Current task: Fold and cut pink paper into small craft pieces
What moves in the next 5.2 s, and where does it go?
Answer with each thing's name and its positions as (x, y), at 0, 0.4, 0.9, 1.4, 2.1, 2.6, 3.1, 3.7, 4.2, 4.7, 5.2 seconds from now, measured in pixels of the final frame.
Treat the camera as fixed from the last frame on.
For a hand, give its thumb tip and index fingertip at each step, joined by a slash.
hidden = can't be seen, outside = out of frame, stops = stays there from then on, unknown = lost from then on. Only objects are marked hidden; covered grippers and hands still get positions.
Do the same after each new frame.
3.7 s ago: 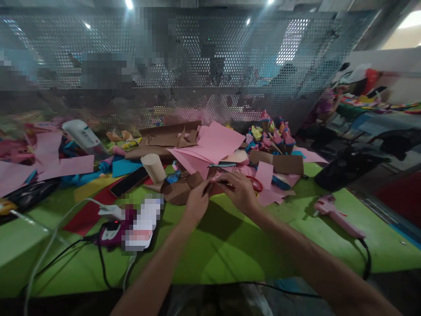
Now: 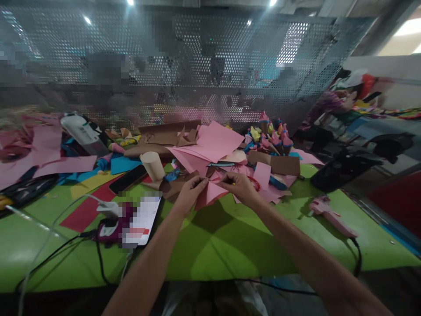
folded pink paper: (212, 190) (212, 192) (213, 192) (212, 190) (205, 187) (209, 190) (209, 191) (212, 192) (210, 197) (211, 201) (209, 200)
left hand: (211, 181)/(210, 183) (212, 183)/(210, 184) (212, 184)/(210, 184) (210, 181)/(208, 184) (203, 176)/(197, 180) (209, 181)/(204, 184) (209, 181)/(201, 184) (208, 180)/(205, 185) (211, 184)/(210, 188) stops
right hand: (215, 184)/(221, 187) (214, 183)/(218, 187) (216, 187)/(219, 186) (218, 181)/(222, 184) (229, 170)/(229, 170) (223, 179)/(223, 173) (223, 180)/(222, 173) (227, 180)/(225, 180) (223, 180)/(220, 174) (214, 183)/(216, 184) (217, 179)/(217, 183)

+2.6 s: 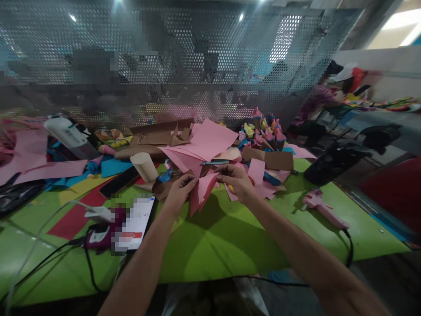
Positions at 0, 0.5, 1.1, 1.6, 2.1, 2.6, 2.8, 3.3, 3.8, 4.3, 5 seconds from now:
folded pink paper: (203, 190) (202, 191) (205, 192) (203, 197) (204, 201) (202, 200) (203, 200) (204, 201) (203, 203) (207, 186) (211, 192)
left hand: (202, 181)/(197, 184) (201, 180)/(195, 184) (200, 179)/(198, 184) (204, 184)/(204, 188) (204, 185)/(208, 188) (203, 185)/(205, 187) (204, 185)/(205, 188) (205, 186)/(207, 188) (205, 185)/(207, 190) (195, 174)/(199, 176) (209, 184)/(206, 188)
right hand: (216, 178)/(216, 172) (216, 179)/(215, 172) (220, 179)/(217, 179) (216, 179)/(213, 173) (206, 183)/(210, 183) (210, 178)/(210, 183) (211, 177)/(214, 182) (211, 176)/(218, 184) (209, 178)/(213, 184) (219, 168)/(222, 173) (210, 183)/(214, 185)

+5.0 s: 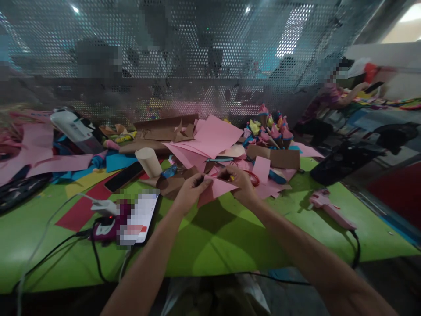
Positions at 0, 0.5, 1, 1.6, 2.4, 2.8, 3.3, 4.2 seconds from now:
folded pink paper: (215, 189) (211, 183) (209, 182) (208, 179) (207, 182) (208, 181) (213, 189) (207, 183)
left hand: (214, 180)/(211, 184) (205, 175)/(203, 181) (203, 174)/(202, 178) (207, 176)/(206, 177) (207, 176)/(206, 181) (212, 185)/(209, 182) (211, 193)/(209, 191) (206, 175)/(208, 178)
right hand: (215, 180)/(218, 181) (218, 171)/(219, 175) (214, 178)/(219, 182) (214, 178)/(220, 183) (212, 185)/(220, 187) (212, 183)/(221, 185) (210, 186)/(217, 186) (212, 179)/(218, 184)

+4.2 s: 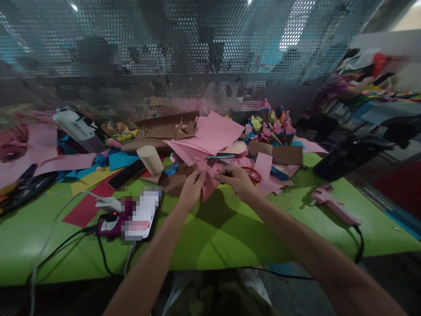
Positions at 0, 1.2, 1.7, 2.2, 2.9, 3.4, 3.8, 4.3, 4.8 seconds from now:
folded pink paper: (208, 180) (218, 186) (212, 178) (207, 175) (212, 173) (216, 166) (212, 170) stops
left hand: (207, 172)/(209, 175) (212, 185)/(217, 187) (206, 176)/(209, 179) (209, 175)/(209, 178) (214, 178)/(209, 183) (206, 170)/(203, 168) (204, 170)/(198, 171) (198, 166)/(194, 169) (210, 181)/(208, 181)
right hand: (213, 176)/(219, 180) (219, 169)/(221, 172) (214, 172)/(219, 180) (211, 179)/(218, 183) (214, 175)/(222, 177) (220, 168)/(225, 170) (214, 177)/(219, 176) (210, 182)/(213, 182) (217, 173)/(217, 172)

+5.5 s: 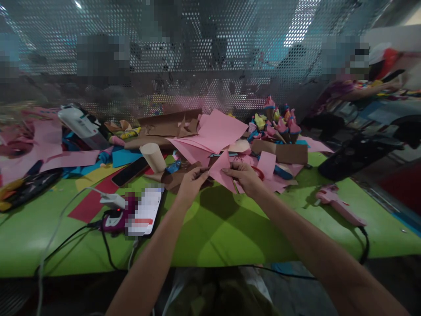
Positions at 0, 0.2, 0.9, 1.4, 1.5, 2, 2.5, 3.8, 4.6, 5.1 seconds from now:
folded pink paper: (221, 171) (221, 170) (219, 171) (219, 172) (219, 172) (217, 170) (221, 175) (216, 167) stops
left hand: (213, 172)/(211, 172) (212, 172)/(209, 174) (209, 171)/(208, 173) (212, 174)/(211, 176) (212, 174)/(212, 175) (208, 170)/(204, 173) (208, 173)/(205, 172) (219, 176)/(215, 175) (220, 172)/(214, 178) (222, 175)/(215, 180)

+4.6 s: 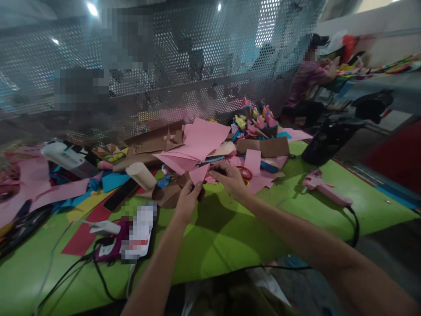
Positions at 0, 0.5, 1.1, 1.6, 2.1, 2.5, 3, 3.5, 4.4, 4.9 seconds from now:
folded pink paper: (200, 175) (202, 177) (201, 176) (199, 179) (201, 181) (198, 181) (206, 173) (207, 173) (195, 182) (196, 180)
left hand: (205, 181)/(202, 187) (208, 183)/(203, 189) (207, 183)/(204, 184) (205, 181)/(202, 185) (206, 184)/(205, 188) (206, 184)/(204, 183) (202, 181)/(201, 190) (203, 181)/(201, 190) (202, 183)/(200, 182) (198, 182)/(197, 180)
right hand: (209, 173)/(210, 173) (210, 173)/(211, 174) (203, 177)/(208, 178) (202, 180)/(209, 180) (205, 181)/(208, 177) (203, 180)/(207, 179) (213, 165)/(220, 170) (213, 165)/(221, 170) (204, 181)/(208, 185) (209, 172)/(214, 178)

